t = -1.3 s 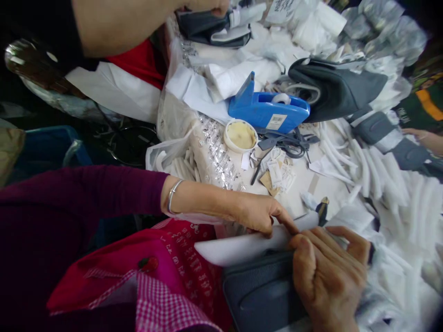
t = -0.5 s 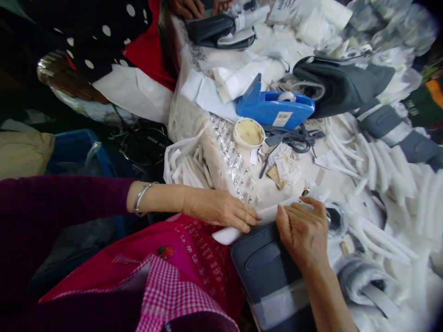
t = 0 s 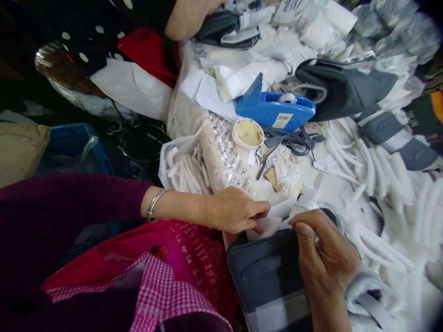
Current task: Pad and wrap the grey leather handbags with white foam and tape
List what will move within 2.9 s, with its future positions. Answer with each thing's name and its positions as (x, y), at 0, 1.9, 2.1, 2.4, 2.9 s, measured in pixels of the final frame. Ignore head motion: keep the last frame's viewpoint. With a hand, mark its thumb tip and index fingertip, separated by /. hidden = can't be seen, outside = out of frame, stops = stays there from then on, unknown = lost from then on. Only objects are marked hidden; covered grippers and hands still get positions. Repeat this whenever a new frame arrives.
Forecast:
grey leather handbag with taped band: (284, 277) (327, 277) (349, 251) outside outside
left hand: (261, 231)/(260, 221) (326, 257)/(297, 210) (329, 254)/(309, 209) unknown

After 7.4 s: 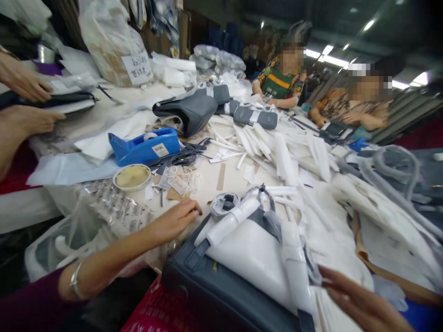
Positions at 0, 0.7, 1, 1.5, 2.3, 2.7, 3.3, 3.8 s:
grey leather handbag with wrapped handles: (235, 267) (239, 257) (237, 257) (234, 259) (235, 298) (236, 302) (243, 279) (244, 275)
left hand: (200, 211)/(203, 214) (254, 190)/(267, 189) (264, 184)/(266, 183) (250, 191)/(250, 189) (179, 232)/(191, 219) (185, 294)/(198, 237) (210, 211)/(218, 202) (223, 211)/(225, 201)
right hand: (325, 274)/(317, 256) (264, 194)/(266, 189) (264, 192)/(268, 189) (263, 193)/(268, 193) unknown

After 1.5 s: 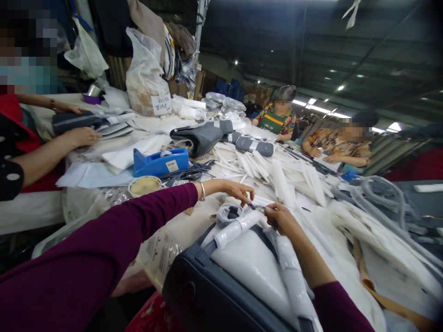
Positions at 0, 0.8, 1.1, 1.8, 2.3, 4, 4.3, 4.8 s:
grey leather handbag with wrapped handles: (235, 277) (238, 300) (239, 304) (245, 287) (245, 287) (246, 282) (246, 287) (242, 287)
left hand: (251, 206)/(251, 206) (189, 233)/(198, 225) (189, 296)/(202, 244) (215, 220)/(222, 213) (227, 220)/(229, 213) (216, 210)/(220, 207) (216, 238)/(231, 222) (213, 245)/(217, 244)

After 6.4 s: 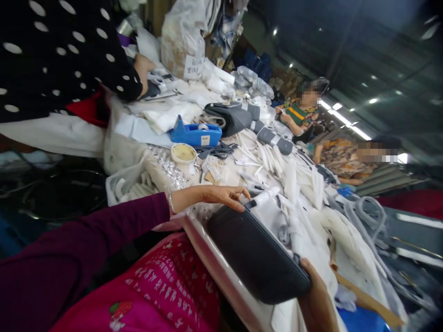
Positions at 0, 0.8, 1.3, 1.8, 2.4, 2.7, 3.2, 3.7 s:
grey leather handbag with wrapped handles: (262, 247) (241, 236) (243, 236) (267, 242) (265, 246) (267, 251) (254, 243) (254, 241)
left hand: (243, 212)/(251, 203) (225, 221)/(226, 221) (231, 204)/(235, 202) unknown
right hand: (300, 261)/(291, 261) (253, 238)/(255, 225) (248, 235)/(250, 223) (304, 247)/(305, 232) (314, 283)/(290, 263) (298, 263)/(311, 251) (282, 246)/(297, 245) (266, 222)/(262, 216)

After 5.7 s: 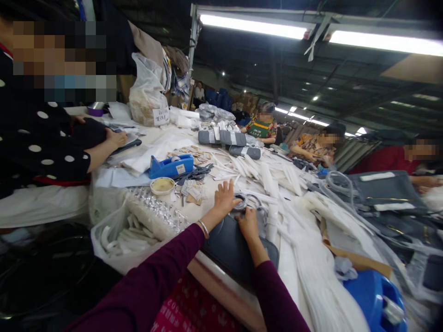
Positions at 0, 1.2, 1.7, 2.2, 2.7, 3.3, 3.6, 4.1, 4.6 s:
white foam strip: hidden (251, 194) (257, 194) (281, 198) (308, 271) (305, 268) (285, 250) hidden hidden
left hand: (241, 200)/(238, 188) (250, 221)/(255, 222) (258, 231)/(248, 229) (247, 245)/(251, 233) (248, 245)/(256, 233) (247, 245)/(255, 235) (247, 245)/(255, 235) (248, 244)/(254, 235) (248, 233)/(244, 232)
right hand: (239, 217)/(241, 211) (268, 219)/(274, 213) (277, 200)/(273, 198) (293, 209)/(292, 204) (332, 293)/(326, 287) (328, 282)/(321, 276) (280, 258)/(278, 253) (273, 256)/(274, 245) (244, 236)/(247, 219)

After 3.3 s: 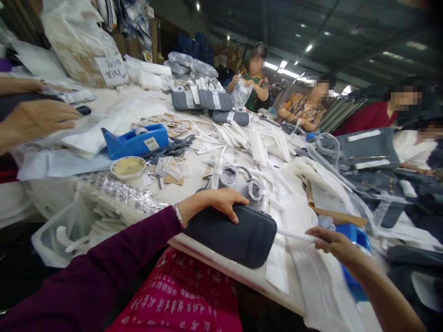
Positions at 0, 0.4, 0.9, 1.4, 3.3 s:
white foam strip: (294, 236) (276, 224) hidden hidden hidden
left hand: (236, 224)/(243, 212) (236, 224)/(244, 211) (237, 223)/(243, 212) (236, 209)/(232, 208) (237, 177)/(238, 180)
right hand: (313, 243)/(306, 238) (270, 231)/(267, 225) (263, 230)/(263, 218) (232, 216)/(234, 197) (300, 184)/(304, 185)

